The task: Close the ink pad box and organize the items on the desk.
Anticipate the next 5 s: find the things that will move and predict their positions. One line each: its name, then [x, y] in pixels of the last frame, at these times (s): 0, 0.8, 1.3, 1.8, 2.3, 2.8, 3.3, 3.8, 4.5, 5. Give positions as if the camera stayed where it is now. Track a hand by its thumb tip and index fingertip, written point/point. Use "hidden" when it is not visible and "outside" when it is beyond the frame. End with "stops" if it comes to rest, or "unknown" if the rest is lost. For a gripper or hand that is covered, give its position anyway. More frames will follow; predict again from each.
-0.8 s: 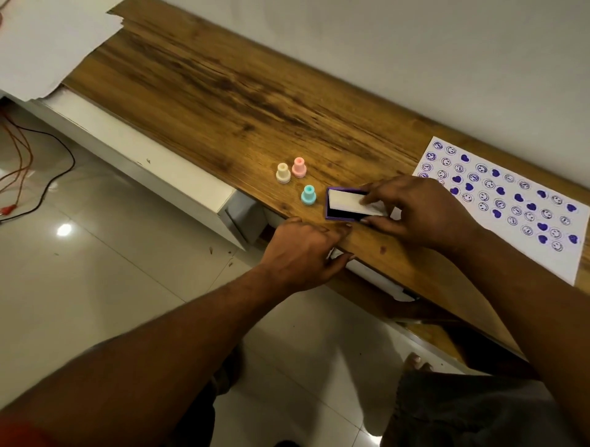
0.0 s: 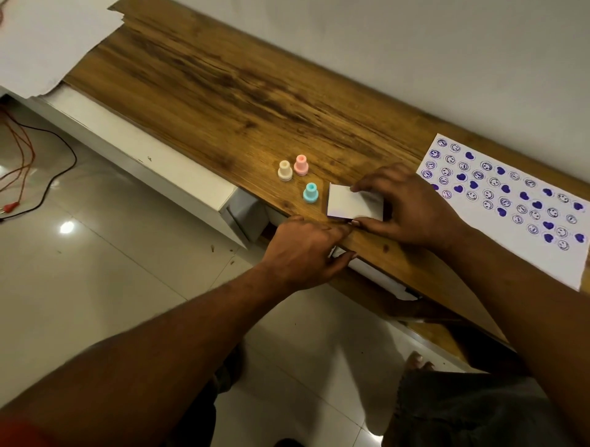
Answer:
purple ink pad box with white lid: [356, 203] [357, 197] [356, 187] [373, 131] [384, 121] stops
small pink stamp: [301, 165] [301, 165] [301, 165] [301, 165] [301, 165] [301, 165] [301, 165] [301, 165] [360, 101] [367, 98]
left hand: [352, 250]/[348, 223] [355, 248]/[349, 220] [320, 167]/[311, 159] [292, 131]/[279, 115] [293, 139]/[277, 122] [293, 140]/[276, 123] [291, 139]/[276, 124] [271, 143]/[263, 132] [269, 150]/[265, 139] [270, 153]/[267, 139]
right hand: [357, 222]/[355, 189] [363, 215]/[355, 192] [331, 198]/[373, 164] [360, 160]/[379, 113] [370, 153]/[392, 100] [373, 153]/[394, 101] [364, 130]/[390, 82] [309, 172]/[299, 144] [363, 94]/[368, 98] [364, 99]/[373, 99]

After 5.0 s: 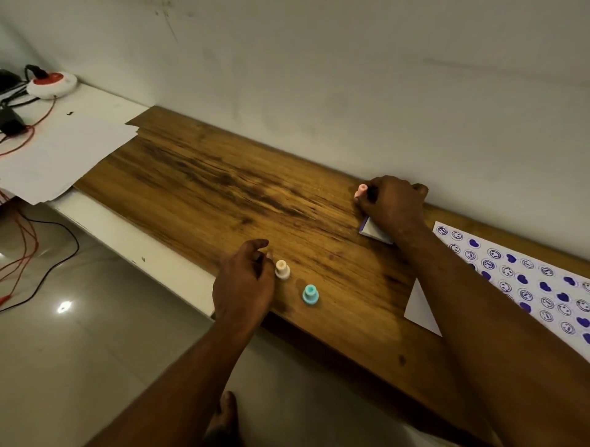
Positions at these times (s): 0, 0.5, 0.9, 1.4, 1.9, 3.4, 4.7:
small cream stamp: [282, 269] [282, 269] [282, 269] [282, 269] [316, 223] [354, 205] [354, 205]
small turquoise stamp: [311, 294] [311, 294] [311, 294] [311, 294] [311, 294] [309, 293] [344, 220]
left hand: [267, 252]/[263, 237] [263, 251]/[259, 236] [266, 251]/[261, 235] [255, 249]/[255, 233] stops
right hand: [358, 192]/[367, 191] [359, 229]/[382, 206] [358, 227]/[379, 196] [284, 274]/[279, 250] [309, 228]/[313, 214] [309, 301]/[298, 280] [331, 221]/[350, 211]

